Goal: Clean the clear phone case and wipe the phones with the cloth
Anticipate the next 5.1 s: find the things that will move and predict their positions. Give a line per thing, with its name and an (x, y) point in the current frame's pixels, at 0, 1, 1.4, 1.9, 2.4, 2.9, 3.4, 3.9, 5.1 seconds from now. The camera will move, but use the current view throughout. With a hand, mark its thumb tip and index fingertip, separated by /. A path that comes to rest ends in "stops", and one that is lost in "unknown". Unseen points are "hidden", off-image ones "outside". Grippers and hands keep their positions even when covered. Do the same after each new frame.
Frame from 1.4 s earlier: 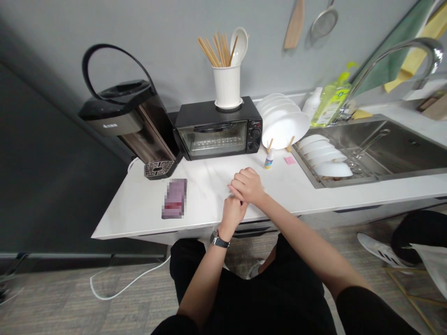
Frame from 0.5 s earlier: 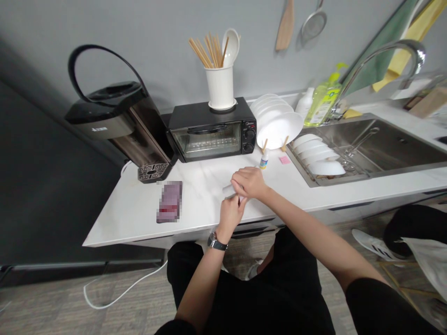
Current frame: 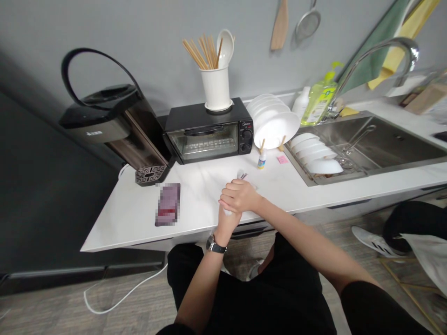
lilac phone with black screen: (240, 181) (239, 193) (238, 198) (238, 201) (241, 197) (240, 193) (240, 193) (243, 187) hidden
light grey cleaning cloth: (230, 203) (242, 187) (234, 200) (232, 199) (240, 196) (245, 194) (246, 193) (242, 190) (243, 194)
right hand: (221, 196)/(228, 199) (223, 190)/(229, 200) (227, 191)/(232, 198) (230, 183)/(233, 193) (242, 183)/(250, 195) (247, 183)/(242, 185) (239, 192)/(238, 184) (231, 208)/(230, 190) (231, 218)/(229, 192)

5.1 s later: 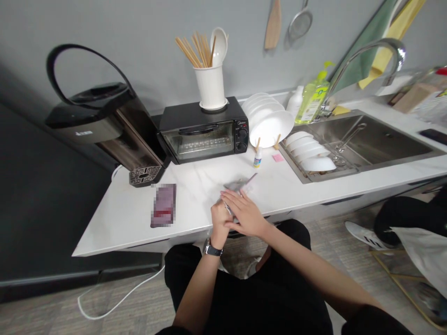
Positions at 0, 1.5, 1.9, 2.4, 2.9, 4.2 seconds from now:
light grey cleaning cloth: (240, 193) (240, 190) (240, 192) (250, 185) (238, 195) (235, 197)
right hand: (228, 216)/(226, 190) (232, 213)/(229, 189) (235, 206)/(233, 183) (236, 202)/(235, 181) (232, 212)/(227, 188) (243, 193)/(233, 182)

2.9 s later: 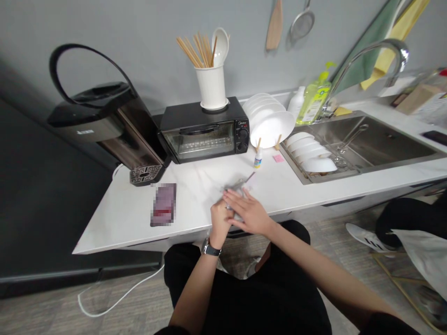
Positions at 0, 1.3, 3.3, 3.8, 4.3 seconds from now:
lilac phone with black screen: (241, 187) (238, 193) (233, 191) (230, 190) (232, 194)
light grey cleaning cloth: (237, 195) (235, 196) (226, 187) (223, 198) (224, 193)
left hand: (232, 201)/(235, 204) (231, 196)/(233, 200) stops
right hand: (231, 211)/(227, 187) (243, 192)/(233, 181) (228, 173)/(231, 184) (219, 189)/(228, 191) (221, 182)/(230, 191)

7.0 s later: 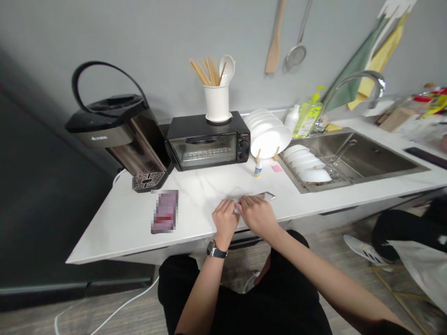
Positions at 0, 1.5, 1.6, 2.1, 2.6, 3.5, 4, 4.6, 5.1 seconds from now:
lilac phone with black screen: (254, 201) (237, 208) (236, 207) (241, 205) (247, 204) (241, 206) (240, 207) (247, 208) (248, 207)
light grey cleaning cloth: (244, 203) (238, 202) (242, 200) (237, 200) (236, 202) (245, 200) (244, 201) (235, 211) (235, 209)
left hand: (234, 206)/(238, 211) (229, 220)/(225, 199) (231, 219)/(225, 198) (230, 219)/(224, 197) (231, 220)/(225, 196) (235, 220)/(227, 195) (233, 221)/(227, 195) stops
right hand: (243, 203)/(246, 206) (237, 217)/(232, 203) (237, 213)/(235, 197) (235, 216)/(234, 201) (232, 221)/(232, 204) (238, 217)/(240, 200) (239, 219)/(240, 202) (226, 231)/(227, 212) (228, 232)/(227, 211)

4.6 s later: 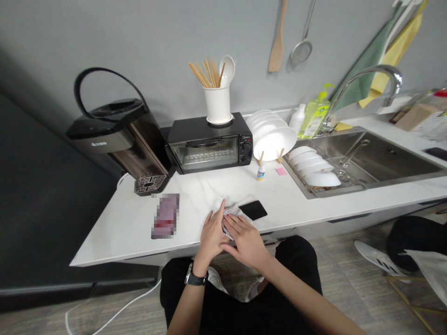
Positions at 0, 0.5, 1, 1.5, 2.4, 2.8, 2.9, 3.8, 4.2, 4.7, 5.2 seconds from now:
light grey cleaning cloth: (235, 217) (234, 214) (236, 217) (234, 219) (236, 221) (237, 218) (235, 221) (241, 220) (251, 212) (252, 234) (236, 187)
right hand: (225, 238)/(226, 217) (227, 239)/(226, 217) (238, 236)/(231, 217) (226, 244)/(224, 221) (230, 242)/(227, 220) (228, 235)/(228, 216) (229, 241)/(226, 222) (233, 237)/(231, 217) (248, 230)/(245, 213) (233, 207)/(236, 210) (227, 163)/(228, 168)

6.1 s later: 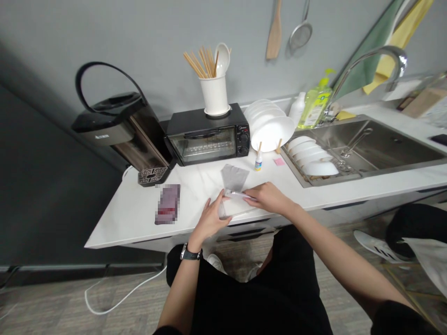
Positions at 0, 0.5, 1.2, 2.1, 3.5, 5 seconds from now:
lilac phone with black screen: (242, 195) (252, 192) (239, 200) (239, 201) (240, 201) (243, 202)
light grey cleaning cloth: (235, 178) (235, 178) (235, 178) (235, 178) (241, 198) (236, 199)
right hand: (244, 199)/(247, 201) (248, 193)/(254, 190) (237, 215)/(231, 200) (246, 210)/(245, 194) (227, 224)/(232, 198) (229, 228)/(230, 204)

